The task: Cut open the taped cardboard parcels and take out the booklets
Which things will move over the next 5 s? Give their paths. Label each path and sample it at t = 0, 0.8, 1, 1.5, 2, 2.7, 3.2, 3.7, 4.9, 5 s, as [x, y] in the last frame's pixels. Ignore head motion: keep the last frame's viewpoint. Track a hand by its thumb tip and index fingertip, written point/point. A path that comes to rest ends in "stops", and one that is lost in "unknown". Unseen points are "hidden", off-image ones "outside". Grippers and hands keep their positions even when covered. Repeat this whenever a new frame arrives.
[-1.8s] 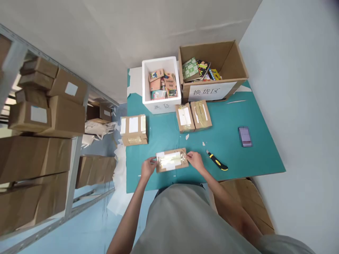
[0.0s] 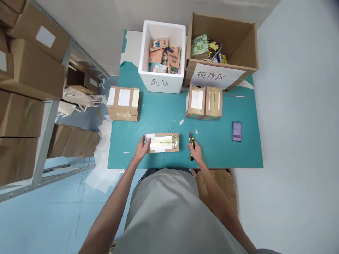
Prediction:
small oblong taped cardboard parcel: [163, 143] [161, 151] [161, 152] [162, 151] [161, 151] [160, 152] [148, 152] [170, 149] stops
black and yellow utility knife: [192, 145] [169, 152] [155, 156] [150, 155] [154, 153] [181, 152] [176, 152] [183, 151] [156, 168] [156, 169]
left hand: [149, 138]/[146, 135] [143, 154]/[146, 145] [144, 155]/[147, 146] [144, 156]/[147, 145] [144, 156]/[147, 145] [144, 153]/[146, 145] [130, 154]/[128, 145] [156, 153]/[158, 143] [157, 153]/[158, 149] [157, 152]/[158, 149]
right hand: [190, 144]/[189, 144] [169, 155]/[171, 149] [157, 158]/[158, 153] [151, 157]/[154, 150] [159, 154]/[159, 151] [182, 153]/[182, 150] [169, 152]/[171, 152] [177, 149]/[180, 148] [156, 170]/[162, 158] [157, 170]/[163, 159]

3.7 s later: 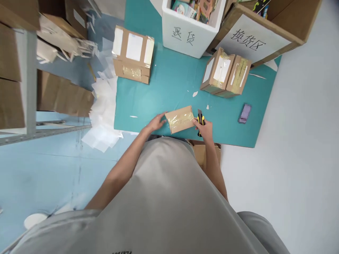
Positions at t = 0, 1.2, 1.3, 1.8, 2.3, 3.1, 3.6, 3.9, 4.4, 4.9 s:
black and yellow utility knife: [200, 122] [175, 132] [175, 133] [176, 133] [177, 135] [177, 131] [178, 138] [177, 132] [180, 139] [202, 122]
left hand: [167, 121]/[169, 112] [173, 120]/[174, 117] [173, 119]/[173, 117] [172, 119]/[175, 118] [172, 118]/[174, 117] [172, 118]/[174, 117] [172, 118]/[175, 117] [172, 118]/[174, 117] [172, 117]/[173, 116] [169, 125]/[170, 114]
right hand: [194, 120]/[194, 120] [172, 135]/[178, 125] [173, 135]/[178, 126] [174, 135]/[179, 126] [176, 137]/[179, 131] [176, 134]/[179, 127] [177, 142]/[181, 136] [176, 134]/[179, 127] [179, 142]/[181, 136] [200, 122]/[202, 118]

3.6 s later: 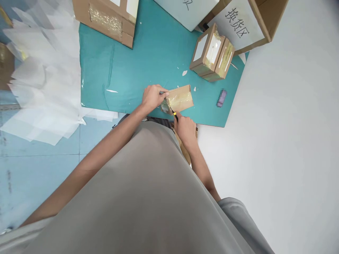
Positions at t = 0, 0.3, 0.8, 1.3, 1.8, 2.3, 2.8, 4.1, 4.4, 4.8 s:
small oblong taped cardboard parcel: [177, 99] [178, 98] [179, 98] [178, 100] [177, 101] [176, 101] [177, 99] [177, 98] [170, 97] [165, 97]
black and yellow utility knife: [175, 116] [174, 108] [176, 117] [197, 101] [191, 103] [191, 104] [191, 109] [189, 118] [193, 108] [181, 109]
left hand: [168, 94]/[170, 94] [168, 93]/[169, 93] [167, 93]/[168, 92] [164, 102]/[164, 90] [165, 106]/[165, 87] [163, 103]/[164, 85] [165, 99]/[169, 79] [186, 105]/[191, 95] [173, 104]/[176, 92] [159, 100]/[153, 86]
right hand: [175, 119]/[177, 113] [175, 111]/[175, 105] [177, 119]/[177, 114] [196, 100]/[195, 97] [192, 102]/[190, 99] [191, 103]/[190, 100] [192, 106]/[189, 103] [190, 120]/[188, 118] [193, 104]/[189, 106] [180, 97]/[177, 103]

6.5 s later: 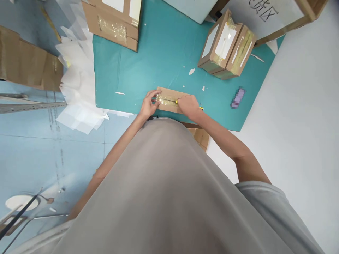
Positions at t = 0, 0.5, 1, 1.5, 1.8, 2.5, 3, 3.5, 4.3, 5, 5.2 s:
small oblong taped cardboard parcel: [175, 101] [168, 102] [167, 101] [156, 98] [157, 97] [176, 101] [172, 105] [171, 104] [171, 102] [173, 104] [172, 101]
black and yellow utility knife: [179, 103] [206, 107] [189, 109] [183, 109] [184, 110] [193, 105] [173, 113] [163, 114] [161, 109] [161, 113] [161, 119]
left hand: [161, 101]/[161, 92] [154, 100]/[152, 90] [157, 100]/[155, 85] [166, 100]/[173, 94] [164, 101]/[173, 91] [163, 103]/[168, 87] [163, 95]/[165, 92] [162, 95]/[165, 92] [161, 94]/[164, 91] [163, 96]/[166, 95] [162, 91]/[166, 90]
right hand: [180, 105]/[181, 107] [201, 107]/[200, 107] [182, 106]/[184, 107] [177, 106]/[179, 109] [179, 105]/[180, 109] [190, 105]/[189, 102] [173, 115]/[174, 106] [162, 117]/[166, 108] [161, 114]/[164, 109] [162, 119]/[164, 117] [163, 122]/[165, 118]

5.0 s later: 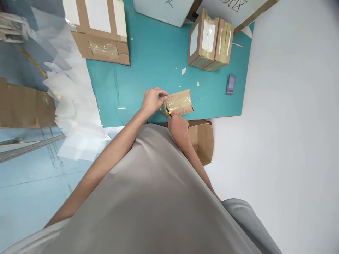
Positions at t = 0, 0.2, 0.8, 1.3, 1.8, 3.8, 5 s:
small oblong taped cardboard parcel: [177, 104] [177, 101] [175, 106] [175, 106] [175, 107] [151, 106] [151, 105]
black and yellow utility knife: [170, 114] [172, 120] [189, 117] [188, 116] [187, 123] [194, 106] [194, 106]
left hand: [167, 98]/[169, 97] [165, 94]/[168, 92] [174, 99]/[174, 90] [175, 100]/[175, 93] [175, 101]/[175, 94] [148, 98]/[146, 89] [124, 92]/[127, 92]
right hand: [173, 120]/[172, 118] [174, 122]/[174, 119] [187, 116]/[188, 114] [187, 120]/[189, 116] [187, 127]/[187, 126] unknown

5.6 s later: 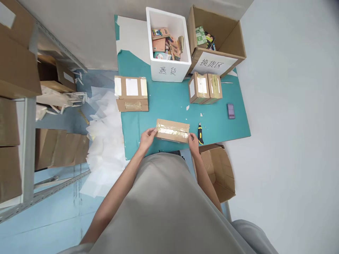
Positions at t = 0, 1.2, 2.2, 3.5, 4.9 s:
small oblong taped cardboard parcel: [173, 131] [169, 136] [166, 138] [169, 137] [167, 131]
left hand: [157, 129]/[157, 130] [159, 142]/[158, 133] [161, 131]/[159, 124] [164, 144]/[168, 144] [157, 136]/[161, 127]

